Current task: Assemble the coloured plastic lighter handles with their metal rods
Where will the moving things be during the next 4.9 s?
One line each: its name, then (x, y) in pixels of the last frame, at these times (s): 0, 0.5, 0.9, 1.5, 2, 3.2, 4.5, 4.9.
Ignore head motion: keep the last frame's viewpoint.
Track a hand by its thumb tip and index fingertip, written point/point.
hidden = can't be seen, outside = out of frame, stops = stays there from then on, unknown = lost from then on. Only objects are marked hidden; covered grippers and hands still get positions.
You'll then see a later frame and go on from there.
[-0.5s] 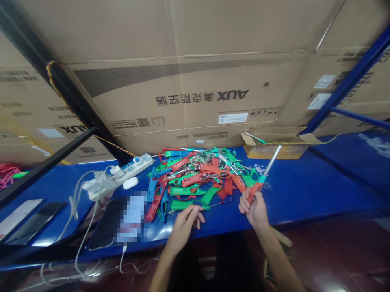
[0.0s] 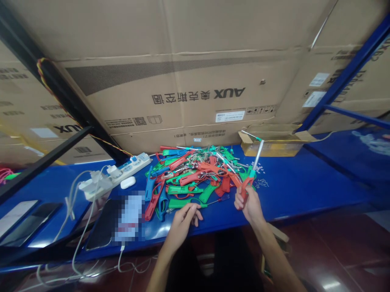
red lighter with metal rod: (248, 182) (203, 198) (195, 199) stops
left hand: (197, 205)/(202, 208) (197, 207)/(200, 199) (199, 207)/(200, 199) (201, 211)/(204, 206) (201, 215)/(202, 202) (199, 213)/(202, 203) stops
right hand: (243, 182)/(240, 193) (211, 192)/(201, 210) (202, 200)/(196, 221) (196, 202)/(194, 214) (193, 204)/(193, 214) (192, 204)/(191, 212) (194, 203)/(193, 213) (194, 203)/(196, 215)

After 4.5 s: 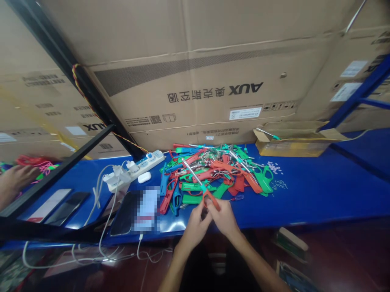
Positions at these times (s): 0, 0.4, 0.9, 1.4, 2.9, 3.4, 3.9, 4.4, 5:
red lighter with metal rod: (208, 195) (209, 195) (221, 193) (221, 192) hidden hidden hidden hidden hidden
green lighter with metal rod: (277, 138) (277, 138) (277, 138) (277, 138) (277, 138) (295, 131) (307, 126) hidden hidden
left hand: (214, 208)/(216, 200) (215, 209)/(216, 201) (222, 210)/(221, 193) (222, 210)/(222, 192) (219, 207)/(224, 202) (219, 204)/(225, 202) (220, 205)/(226, 205) (217, 208)/(226, 207) (203, 204)/(205, 198)
right hand: (207, 200)/(206, 210) (207, 200)/(209, 212) (214, 198)/(211, 199) (216, 195)/(213, 201) unknown

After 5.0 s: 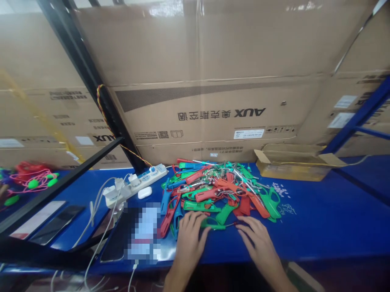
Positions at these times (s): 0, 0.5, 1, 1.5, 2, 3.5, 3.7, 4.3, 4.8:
green handle half-shell: (206, 223) (205, 224) (205, 217) (248, 223) (242, 183) (226, 166) stops
green handle half-shell: (198, 206) (198, 206) (198, 206) (198, 206) (200, 209) (227, 237) stops
metal rod with green collar and wires: hidden hidden hidden hidden hidden (245, 178) (242, 176) (240, 156) (215, 232)
left hand: (208, 227)/(210, 220) (207, 226)/(209, 223) (201, 215)/(205, 214) (227, 216)/(227, 209) (211, 208)/(219, 203) (211, 232)/(205, 226) (209, 234)/(202, 224) (207, 235)/(202, 225) (218, 246)/(224, 230)
right hand: (241, 230)/(236, 226) (242, 227)/(240, 219) (240, 227)/(240, 220) (252, 219)/(249, 215) (245, 184)/(239, 177) (250, 182)/(250, 182) (242, 181)/(244, 176) (241, 159)/(243, 156) (226, 226)/(232, 244)

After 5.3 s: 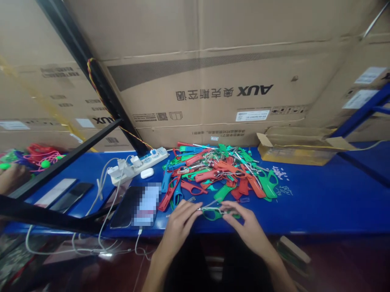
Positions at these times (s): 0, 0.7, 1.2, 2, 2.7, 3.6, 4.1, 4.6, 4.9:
green handle half-shell: (219, 213) (216, 211) (217, 212) (218, 217) (217, 217) (219, 212) (225, 210) stops
left hand: (201, 214)/(206, 206) (198, 209)/(200, 204) (200, 210)/(202, 205) (202, 214)/(202, 208) (199, 210)/(201, 205) (201, 213)/(202, 214) (205, 209)/(206, 210) (206, 210)/(209, 208) (208, 209)/(211, 208)
right hand: (222, 214)/(218, 205) (219, 210)/(216, 206) (219, 211)/(216, 205) (220, 213)/(217, 209) (222, 211)/(222, 212) (225, 213)/(223, 215) (231, 212)/(230, 214) stops

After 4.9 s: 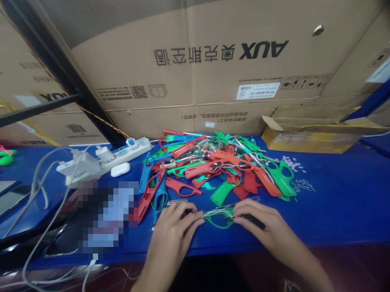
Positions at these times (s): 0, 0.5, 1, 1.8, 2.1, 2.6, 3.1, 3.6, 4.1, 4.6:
green handle half-shell: (229, 215) (232, 214) (231, 215) (231, 215) (231, 216) (235, 217) (232, 217) (230, 219) (236, 222) (234, 221)
metal rod with green collar and wires: (195, 217) (197, 216) (197, 217) (193, 217) (191, 219) (192, 221) (191, 223) stops
left hand: (201, 217)/(205, 215) (202, 219)/(208, 214) (202, 218)/(207, 214) (202, 219)/(203, 214) (209, 220)/(211, 218) (212, 212)/(215, 213) (213, 213)/(215, 217) (209, 215)/(213, 219) stops
right hand: (235, 219)/(235, 222) (235, 214)/(235, 214) (236, 213)/(236, 217) (240, 229)/(233, 222) (240, 224)/(234, 223) (242, 225)/(236, 227) (239, 218)/(231, 213) (230, 213)/(224, 214) (214, 213)/(215, 217) (221, 209)/(219, 211)

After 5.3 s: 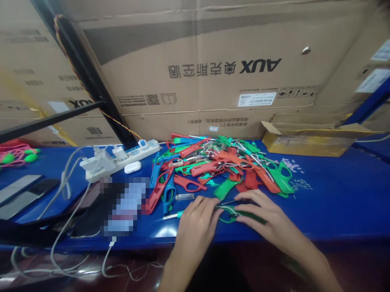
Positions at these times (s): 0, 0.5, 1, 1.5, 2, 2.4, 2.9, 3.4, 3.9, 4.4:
left hand: (219, 209)/(221, 203) (207, 215)/(211, 212) (206, 211)/(210, 212) (205, 209)/(211, 205) (204, 210)/(213, 206) (205, 212)/(212, 208) (207, 212)/(213, 209) (212, 223)/(213, 202) (225, 229)/(230, 209) (226, 229)/(233, 210)
right hand: (240, 219)/(234, 214) (240, 222)/(231, 214) (240, 220)/(232, 214) (239, 221)/(232, 215) (238, 224)/(228, 212) (238, 226)/(227, 212) (236, 223)/(226, 209) stops

